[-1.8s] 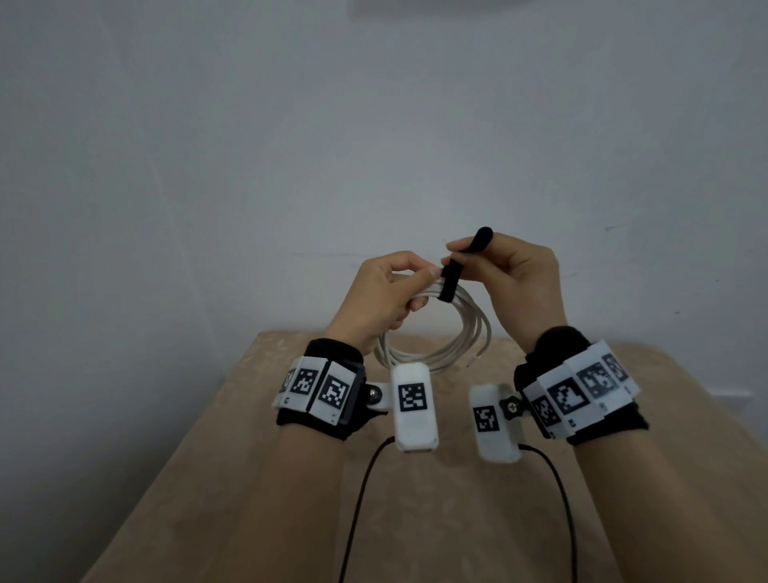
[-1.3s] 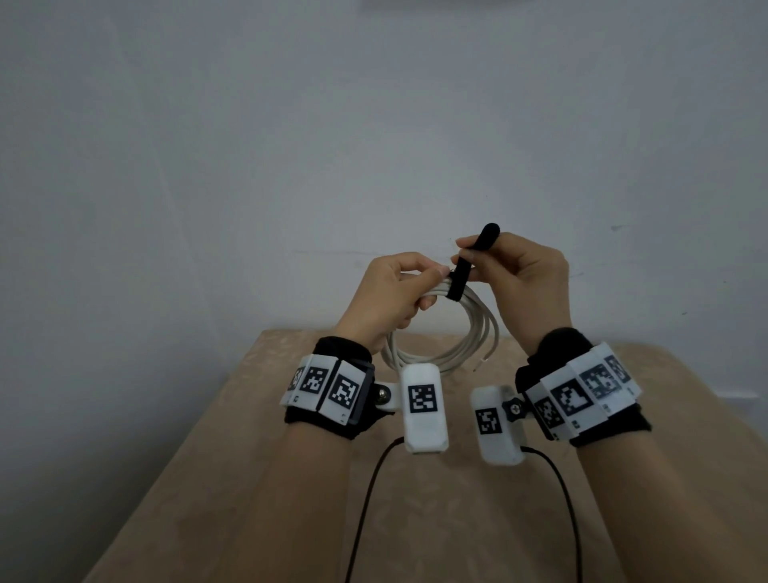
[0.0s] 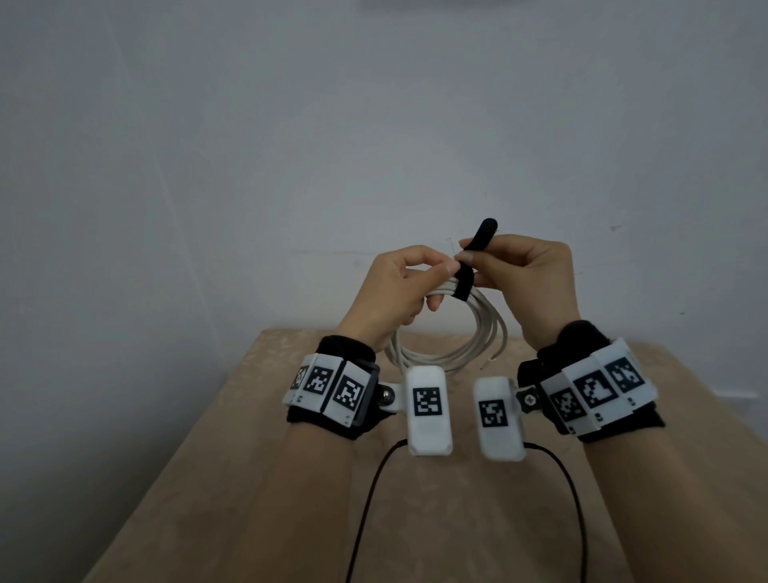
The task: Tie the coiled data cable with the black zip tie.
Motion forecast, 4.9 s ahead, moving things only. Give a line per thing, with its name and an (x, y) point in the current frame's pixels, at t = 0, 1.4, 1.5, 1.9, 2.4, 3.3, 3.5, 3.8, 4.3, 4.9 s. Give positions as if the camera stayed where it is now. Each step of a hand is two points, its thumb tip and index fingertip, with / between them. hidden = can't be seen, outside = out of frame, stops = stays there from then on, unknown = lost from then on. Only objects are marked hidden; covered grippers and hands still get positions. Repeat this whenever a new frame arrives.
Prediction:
coiled white data cable: (446, 327) (447, 328) (447, 329) (447, 327) (448, 324) (447, 323) (442, 317) (424, 308) (421, 310) (424, 319)
black cable tie strap: (472, 260) (471, 262) (471, 265) (469, 269) (467, 272) (461, 278) (439, 271) (410, 269) (410, 268) (411, 279)
left hand: (451, 260)/(455, 270) (455, 257)/(459, 272) (457, 259)/(461, 274) (454, 258)/(459, 274) (467, 261)/(455, 267) (463, 263)/(461, 273) (437, 246)/(440, 263) (405, 238)/(408, 255) (402, 239)/(407, 255) (405, 251)/(408, 267)
right hand: (466, 255)/(463, 243) (463, 258)/(458, 248) (462, 263)/(455, 255) (460, 265)/(454, 265) (460, 266)/(456, 267) (460, 264)/(453, 265) (476, 247)/(468, 250) (437, 266)/(432, 267) (420, 295)/(416, 283) (412, 306)/(405, 299)

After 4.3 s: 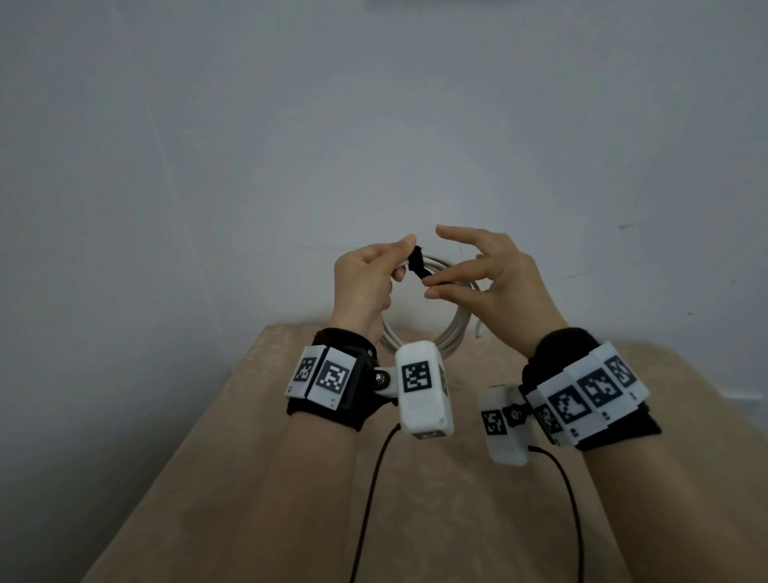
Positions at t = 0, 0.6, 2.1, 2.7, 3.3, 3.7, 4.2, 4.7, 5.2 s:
coiled white data cable: (428, 305) (430, 315) (434, 313) (438, 317) (437, 315) (439, 313) (441, 318) (425, 315) (422, 365)
black cable tie strap: (418, 263) (419, 274) (446, 281) (446, 283) (448, 284) (441, 273) (441, 277) (409, 274) (409, 330)
left hand: (410, 234)/(414, 250) (412, 246)/(416, 262) (442, 259)/(448, 268) (451, 248)/(445, 271) (448, 250)/(423, 250) (435, 241)/(419, 247) (438, 239)/(423, 246) (402, 278)/(404, 283) (382, 350)/(388, 342)
right hand: (428, 290)/(424, 278) (420, 302)/(413, 294) (452, 258)/(450, 252) (453, 265)/(457, 264) (451, 264)/(434, 264) (448, 254)/(433, 250) (440, 256)/(428, 274) (450, 293)/(449, 309) (442, 346)/(453, 366)

